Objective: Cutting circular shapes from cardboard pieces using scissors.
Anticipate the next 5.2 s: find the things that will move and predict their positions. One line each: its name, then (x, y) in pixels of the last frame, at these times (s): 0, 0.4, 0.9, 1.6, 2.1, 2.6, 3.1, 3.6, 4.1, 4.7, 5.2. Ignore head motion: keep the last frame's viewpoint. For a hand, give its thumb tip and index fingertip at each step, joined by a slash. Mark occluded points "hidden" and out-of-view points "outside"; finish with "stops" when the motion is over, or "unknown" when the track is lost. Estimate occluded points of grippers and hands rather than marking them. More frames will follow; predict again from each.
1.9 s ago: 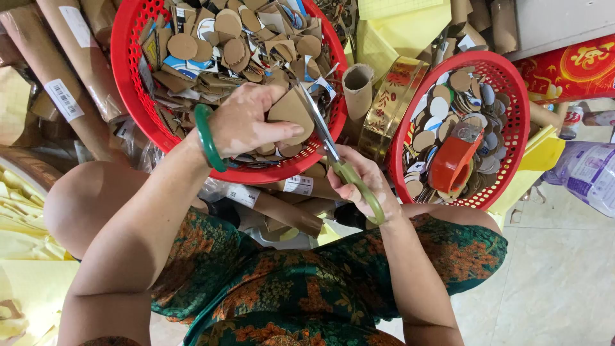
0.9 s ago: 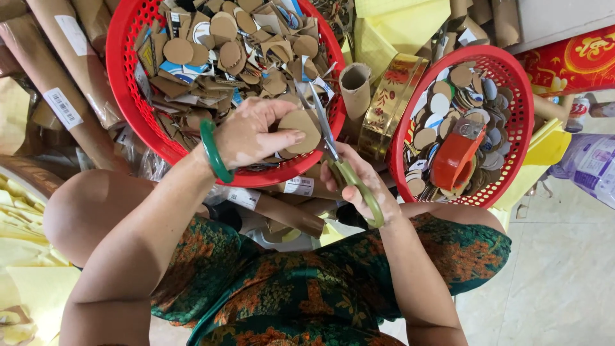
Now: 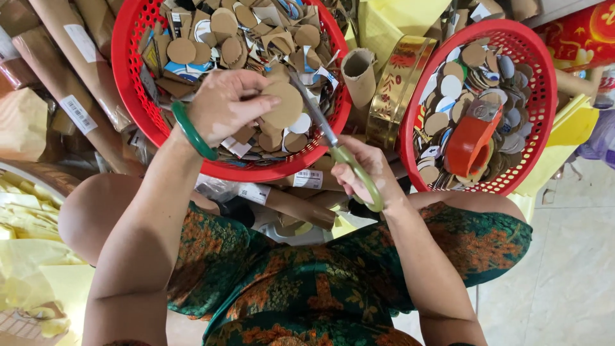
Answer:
green-handled scissors: (334, 144) (345, 143) (338, 142) (335, 135) (337, 135) (345, 120) (329, 135) (330, 131) (333, 135) (332, 133) (327, 139)
round brown cardboard piece: (282, 104) (271, 106) (277, 131) (277, 131) hidden hidden hidden hidden hidden hidden hidden
brown cardboard piece: hidden hidden hidden hidden hidden (290, 87) (291, 90) (289, 94) (295, 103) (278, 95) (286, 101)
left hand: (274, 103)/(273, 96) (254, 88)/(265, 85) (259, 109)/(258, 83) (246, 114)/(246, 95) (281, 120)/(272, 128) (275, 100)/(280, 61) (288, 94)/(288, 82) (287, 95)/(286, 87) (296, 106)/(291, 97) (282, 96)/(272, 72) (288, 103)/(288, 79)
right hand: (333, 169)/(329, 140) (339, 167)/(331, 139) (331, 160)/(327, 137) (331, 152)/(325, 135) (332, 151)/(328, 131) (348, 150)/(338, 111) (323, 185)/(321, 114) (326, 183)/(323, 114) (332, 183)/(323, 118) (325, 169)/(324, 124) (330, 183)/(320, 122)

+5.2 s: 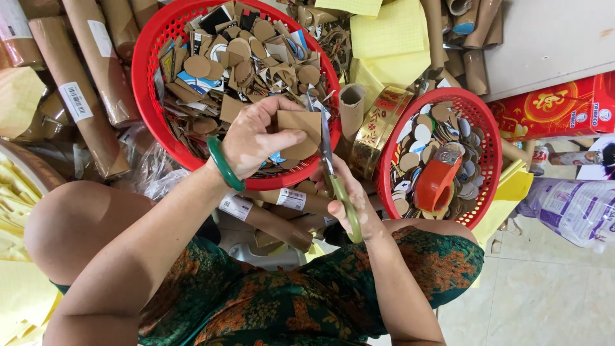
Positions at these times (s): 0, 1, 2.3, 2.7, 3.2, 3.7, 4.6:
left hand: (301, 135)/(303, 116) (312, 147)/(317, 132) (298, 133)/(295, 125) (309, 148)/(305, 136) (297, 134)/(298, 122) (309, 148)/(309, 142) (295, 146)/(302, 139)
right hand: (337, 208)/(320, 155) (341, 209)/(318, 160) (332, 203)/(317, 165) (337, 209)/(316, 164) (328, 199)/(317, 165) (344, 205)/(319, 166) (340, 203)/(320, 168)

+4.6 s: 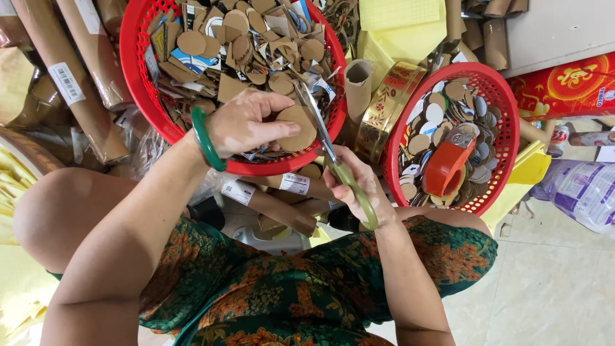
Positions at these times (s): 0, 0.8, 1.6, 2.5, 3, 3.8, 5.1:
green-handled scissors: (333, 159) (331, 157) (331, 146) (332, 152) (333, 154) (336, 164) (347, 170)
brown cardboard piece: (231, 89) (231, 89) (231, 89) (231, 89) (258, 101) (304, 122) (297, 136)
left hand: (296, 130)/(304, 122) (293, 124)/(295, 118) (225, 135)/(234, 111) (227, 135)/(235, 112) (234, 119)/(236, 99) (309, 128)/(301, 97) (304, 140)/(303, 116)
right hand: (343, 191)/(323, 153) (328, 188)/(319, 151) (324, 161)/(319, 141) (325, 168)/(320, 147) (326, 172)/(322, 149) (339, 210)/(324, 139) (351, 214)/(335, 158)

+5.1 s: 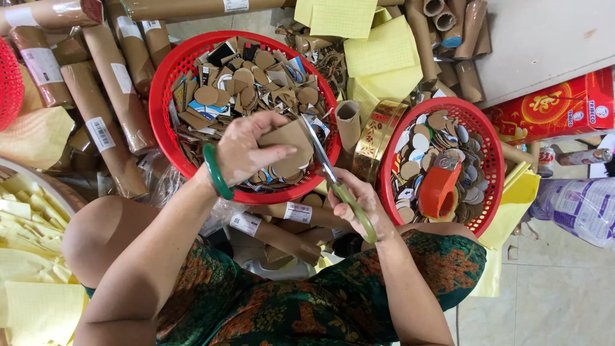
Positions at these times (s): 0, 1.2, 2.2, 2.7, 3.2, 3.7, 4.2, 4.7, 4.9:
green-handled scissors: (333, 180) (329, 177) (321, 181) stops
left hand: (293, 152)/(292, 134) (290, 145)/(275, 131) (286, 145)/(285, 129) (294, 143)/(295, 127) (296, 149)/(298, 134) (302, 159)/(301, 152) (284, 155)/(291, 145) (295, 151)/(302, 152) (291, 153)/(297, 151)
right hand: (337, 214)/(324, 172) (339, 215)/(320, 172) (338, 215)/(313, 170) (324, 208)/(312, 169) (323, 208)/(313, 171) (337, 211)/(316, 172) (334, 205)/(311, 176) (336, 209)/(311, 171) (330, 212)/(313, 176)

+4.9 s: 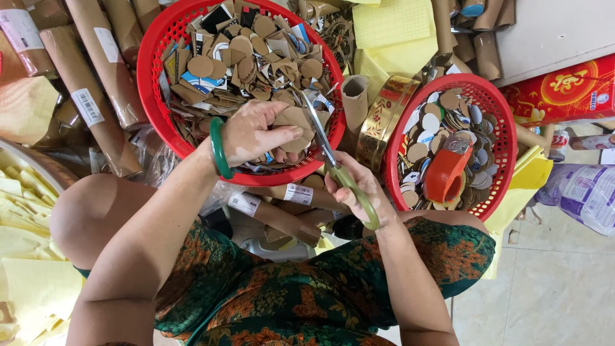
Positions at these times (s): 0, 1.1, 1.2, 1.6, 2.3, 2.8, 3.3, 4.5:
green-handled scissors: (332, 163) (335, 162) (336, 159) (345, 151) (340, 153) (329, 151) (318, 156) (326, 159)
brown cardboard piece: (293, 129) (298, 129) (295, 126) (282, 116) (279, 139) stops
left hand: (299, 133)/(305, 131) (298, 132)/(304, 127) (295, 126)/(301, 124) (275, 107)/(275, 102) (251, 106)/(251, 87) (245, 121)/(246, 101) (256, 112)/(252, 97) (248, 114)/(246, 93)
right hand: (340, 198)/(321, 157) (344, 189)/(323, 159) (340, 185)/(326, 158) (348, 169)/(332, 147) (335, 168)/(327, 148) (325, 164)/(320, 148) (315, 169)/(311, 156) (316, 177)/(317, 155)

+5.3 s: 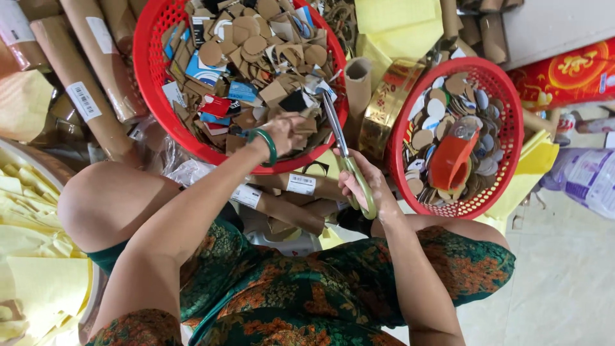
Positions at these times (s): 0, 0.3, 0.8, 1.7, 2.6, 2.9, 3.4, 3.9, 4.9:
green-handled scissors: (346, 156) (351, 157) (348, 159) (363, 151) (359, 161) (366, 163) (359, 165) stops
square brown cardboard piece: hidden hidden hidden (326, 107) (330, 116) (330, 129) (314, 122) (319, 130) (321, 129)
left hand: (301, 137)/(302, 119) (302, 133)/(294, 112) (299, 119)/(287, 90) (323, 98)/(324, 84) (332, 112)/(332, 98) (332, 128)/(331, 116) (317, 110)/(312, 103) (324, 132)/(319, 116) (326, 131)/(319, 114)
right hand: (339, 172)/(336, 150) (343, 172)/(342, 152) (341, 176)/(340, 154) (371, 195)/(348, 135) (359, 197)/(345, 146) (374, 203)/(349, 140) (361, 202)/(347, 150) (371, 206)/(339, 151) (370, 203)/(339, 150)

